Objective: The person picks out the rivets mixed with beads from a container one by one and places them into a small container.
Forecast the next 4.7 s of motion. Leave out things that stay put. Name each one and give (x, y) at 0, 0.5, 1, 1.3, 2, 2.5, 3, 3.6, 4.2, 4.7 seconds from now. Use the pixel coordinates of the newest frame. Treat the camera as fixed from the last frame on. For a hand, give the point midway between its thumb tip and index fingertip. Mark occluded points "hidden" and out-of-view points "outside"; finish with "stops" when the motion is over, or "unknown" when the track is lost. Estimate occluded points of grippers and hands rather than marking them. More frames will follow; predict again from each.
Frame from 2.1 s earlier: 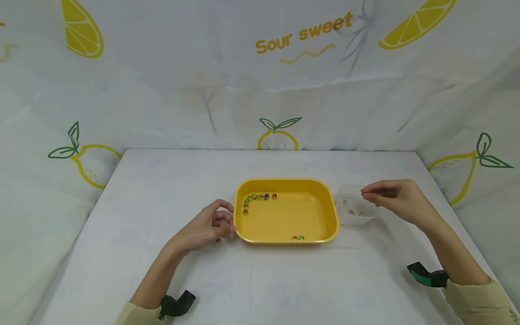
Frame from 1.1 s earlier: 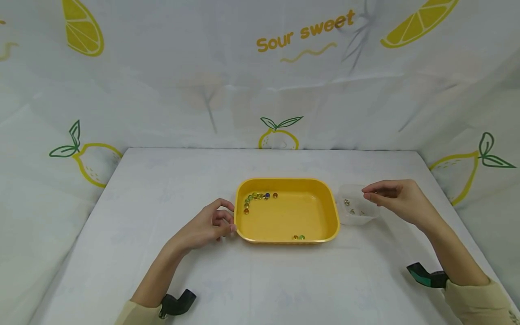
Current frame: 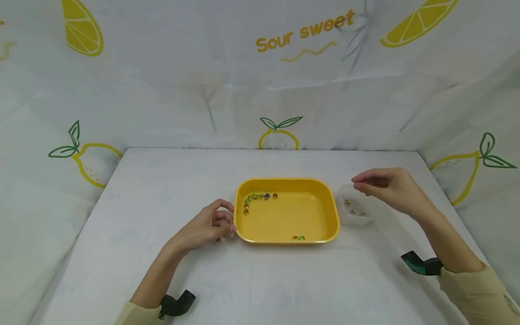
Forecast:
right hand: (363, 186) (344, 180) (328, 177) (317, 177) (299, 181) (290, 185) (281, 191) (274, 198) (271, 199) (271, 202)

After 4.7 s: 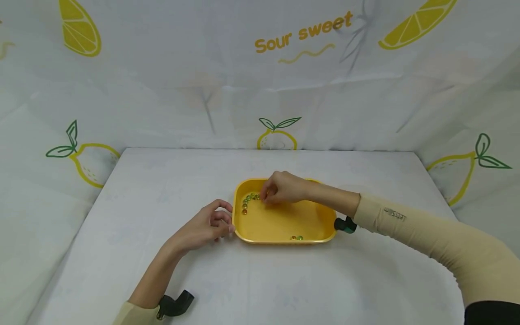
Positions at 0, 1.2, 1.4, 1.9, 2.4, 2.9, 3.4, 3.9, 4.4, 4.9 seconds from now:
small dark metal rivet: hidden (264, 198) (264, 199) (265, 199) (270, 195) (277, 192) (292, 188) (316, 184) (336, 185) (350, 187)
right hand: (270, 202) (271, 204) (273, 206) (274, 204) (278, 197) (286, 195) (301, 192) (324, 188) (345, 186) (361, 189)

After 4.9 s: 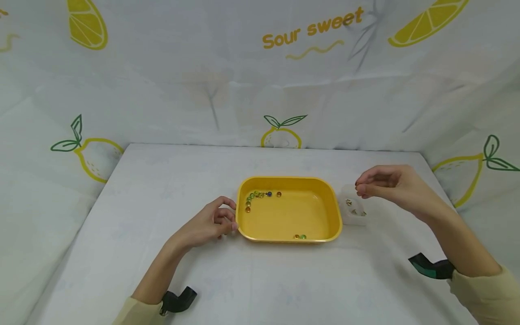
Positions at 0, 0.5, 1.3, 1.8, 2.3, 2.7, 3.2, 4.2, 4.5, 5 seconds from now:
small dark metal rivet: (356, 187) (367, 191) (369, 197) (369, 197) (361, 202) hidden hidden hidden hidden hidden
right hand: (367, 189) (378, 193) (382, 198) (380, 198) (381, 198) (380, 196) (371, 191) (338, 178) (325, 179) (309, 178)

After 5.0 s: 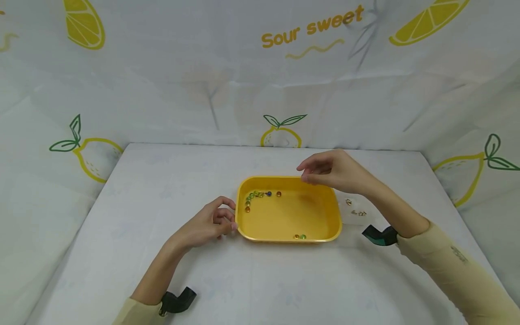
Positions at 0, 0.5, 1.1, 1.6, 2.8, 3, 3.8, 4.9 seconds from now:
right hand: (309, 178) (295, 180) (279, 187) (270, 194) (273, 200) (275, 201) (276, 206) (279, 197)

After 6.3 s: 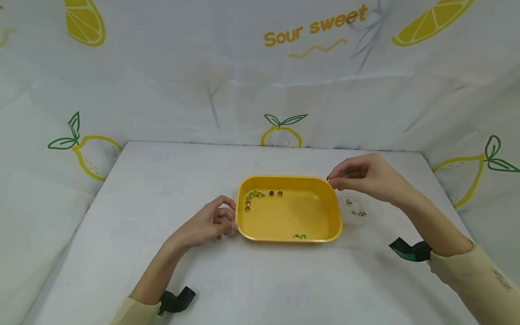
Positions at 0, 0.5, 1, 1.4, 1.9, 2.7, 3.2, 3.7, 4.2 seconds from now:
small dark metal rivet: (327, 179) (351, 184) (361, 189) (362, 193) (363, 195) hidden hidden hidden hidden
right hand: (338, 184) (364, 188) (374, 193) (373, 197) (373, 198) (374, 197) (360, 184) (322, 180) (292, 184)

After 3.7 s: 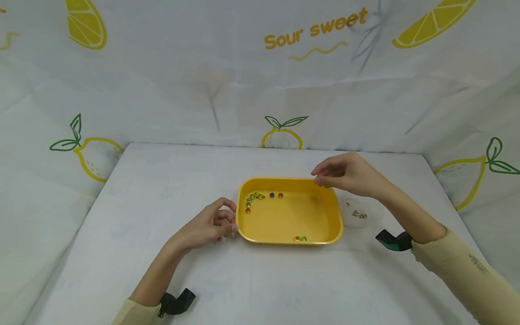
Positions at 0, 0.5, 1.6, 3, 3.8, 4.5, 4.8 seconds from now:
right hand: (323, 181) (292, 186) (269, 194) (268, 199) (268, 202) (269, 204) (273, 202)

